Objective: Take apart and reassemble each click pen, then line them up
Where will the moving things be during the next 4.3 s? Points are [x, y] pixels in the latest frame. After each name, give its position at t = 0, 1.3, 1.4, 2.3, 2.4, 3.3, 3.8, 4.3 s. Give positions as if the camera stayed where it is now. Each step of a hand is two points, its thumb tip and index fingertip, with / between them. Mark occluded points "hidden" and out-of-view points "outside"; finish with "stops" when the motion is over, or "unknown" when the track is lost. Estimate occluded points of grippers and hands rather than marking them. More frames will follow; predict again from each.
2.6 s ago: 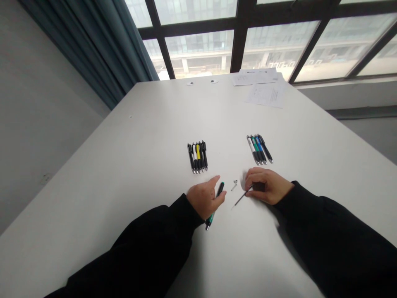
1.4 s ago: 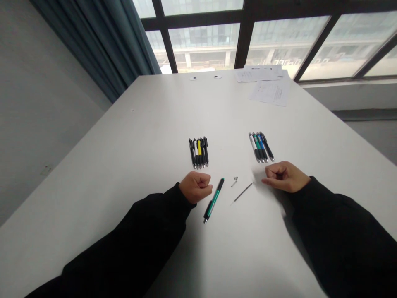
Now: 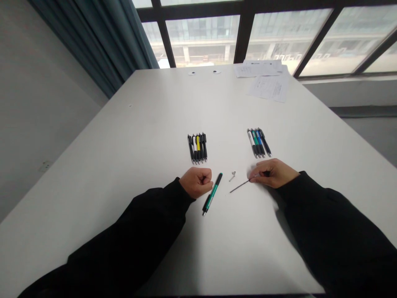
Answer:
green click pen with black grip: [212, 194] [210, 194] [217, 200] [225, 214] [225, 215] [223, 214] stops
thin ink refill: [241, 185] [246, 166] [248, 167] [246, 174] [245, 175] [247, 174] [238, 187] hidden
left hand: [211, 185]/[202, 184] [222, 185]/[219, 184] [226, 185]/[225, 188] [233, 206]/[231, 201] [233, 207]/[231, 202] [234, 207]/[233, 202] [235, 205]/[233, 201] [236, 210]/[230, 202]
right hand: [251, 180]/[250, 180] [258, 168]/[259, 167] [263, 166]/[262, 165] [256, 162]/[259, 164] [255, 163]/[259, 165] [256, 162]/[260, 164] [241, 184]/[244, 184] [237, 191]/[247, 194]

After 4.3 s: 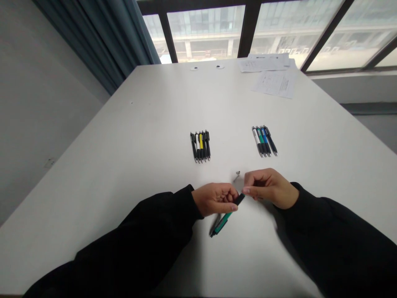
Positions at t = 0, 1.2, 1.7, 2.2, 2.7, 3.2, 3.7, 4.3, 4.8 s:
small pen spring: [235, 179] [236, 178] [244, 176] [241, 182] [244, 178] [241, 184] hidden hidden hidden
silver cone pen tip: [238, 173] [238, 173] [238, 173] [238, 173] [238, 173] [238, 173] [238, 173] [244, 185] [246, 193]
left hand: [242, 212]/[235, 203] [238, 205]/[236, 202] stops
right hand: [243, 192]/[253, 195] [240, 183]/[238, 183] [247, 173]/[247, 175] [245, 180]/[243, 181] [248, 176]/[247, 177] [243, 182]/[242, 183] [242, 179]/[237, 169] [245, 187]/[241, 183] [241, 189]/[256, 199]

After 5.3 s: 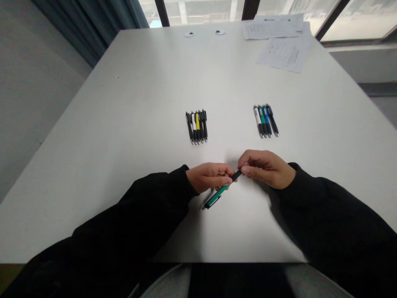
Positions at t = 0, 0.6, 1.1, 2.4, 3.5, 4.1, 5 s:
green click pen with black grip: [223, 189] [225, 189] [224, 190] [236, 170] [235, 170] [225, 153] [249, 123]
left hand: [236, 182]/[234, 183] [238, 188]/[230, 184] [238, 191]/[232, 184] [241, 187]/[235, 180] [239, 182]/[234, 178] [233, 163]/[226, 163] [222, 150]/[218, 156]
right hand: [242, 167]/[243, 173] [233, 171]/[247, 181] [233, 168]/[250, 183] [237, 140]/[237, 160] [239, 140]/[237, 157] [239, 145]/[239, 158] [249, 141]/[253, 147]

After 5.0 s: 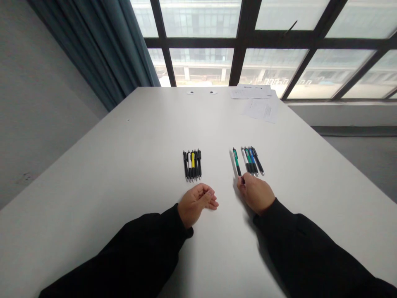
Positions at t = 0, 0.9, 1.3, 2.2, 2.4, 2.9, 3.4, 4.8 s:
black click pen: [200, 164] [200, 164] [200, 164] [208, 162] [212, 161] [222, 183] stops
left hand: [215, 190]/[212, 195] [216, 192]/[213, 198] [228, 220]/[209, 220] [225, 217]/[212, 220] [224, 213]/[213, 217] [206, 181]/[203, 182] [202, 179]/[200, 180] [200, 175]/[197, 189]
right hand: [240, 179]/[244, 184] [243, 176]/[249, 182] [204, 186]/[212, 179] [212, 172]/[216, 173] [219, 168]/[220, 170] [239, 182]/[239, 183] [241, 179]/[242, 176] [240, 175]/[244, 189]

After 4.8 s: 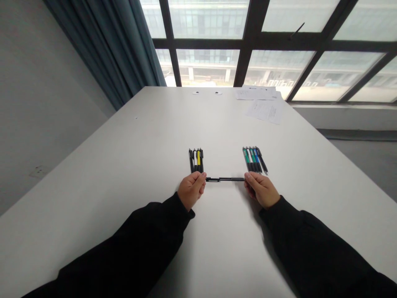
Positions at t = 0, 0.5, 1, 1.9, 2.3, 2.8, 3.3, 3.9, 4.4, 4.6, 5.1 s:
black click pen: [225, 179] [225, 176] [223, 176] [205, 190] [201, 199] stops
left hand: [206, 172]/[203, 185] [205, 173]/[203, 180] [207, 174]/[204, 175] [220, 188]/[219, 189] [220, 195]/[219, 200] [219, 195]/[209, 211] [217, 194]/[208, 212] [217, 192]/[211, 213] stops
right hand: [245, 173]/[248, 187] [243, 174]/[245, 180] [242, 177]/[243, 177] [229, 192]/[229, 191] [227, 191]/[228, 205] [225, 198]/[228, 208] [224, 197]/[223, 205] [223, 202]/[223, 196] [224, 194]/[225, 203] [223, 199]/[224, 202] [223, 203]/[225, 198]

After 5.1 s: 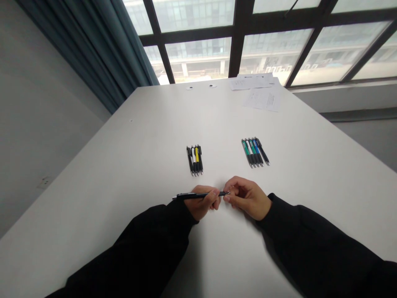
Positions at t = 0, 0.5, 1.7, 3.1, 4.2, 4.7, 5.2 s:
black click pen: [199, 195] [199, 196] [195, 189] stops
silver cone pen tip: [228, 193] [225, 193] [232, 189] [232, 183] stops
small pen spring: hidden hidden [224, 193] [226, 193] [234, 188] stops
left hand: [218, 189]/[215, 210] [219, 188]/[217, 208] [217, 186]/[222, 194] [220, 188]/[225, 198] [219, 189]/[222, 197] stops
right hand: [224, 199]/[226, 193] [224, 193]/[226, 197] [230, 193]/[231, 190] [230, 197]/[227, 196] [241, 190]/[239, 190] [240, 187]/[239, 188] [240, 187]/[239, 187]

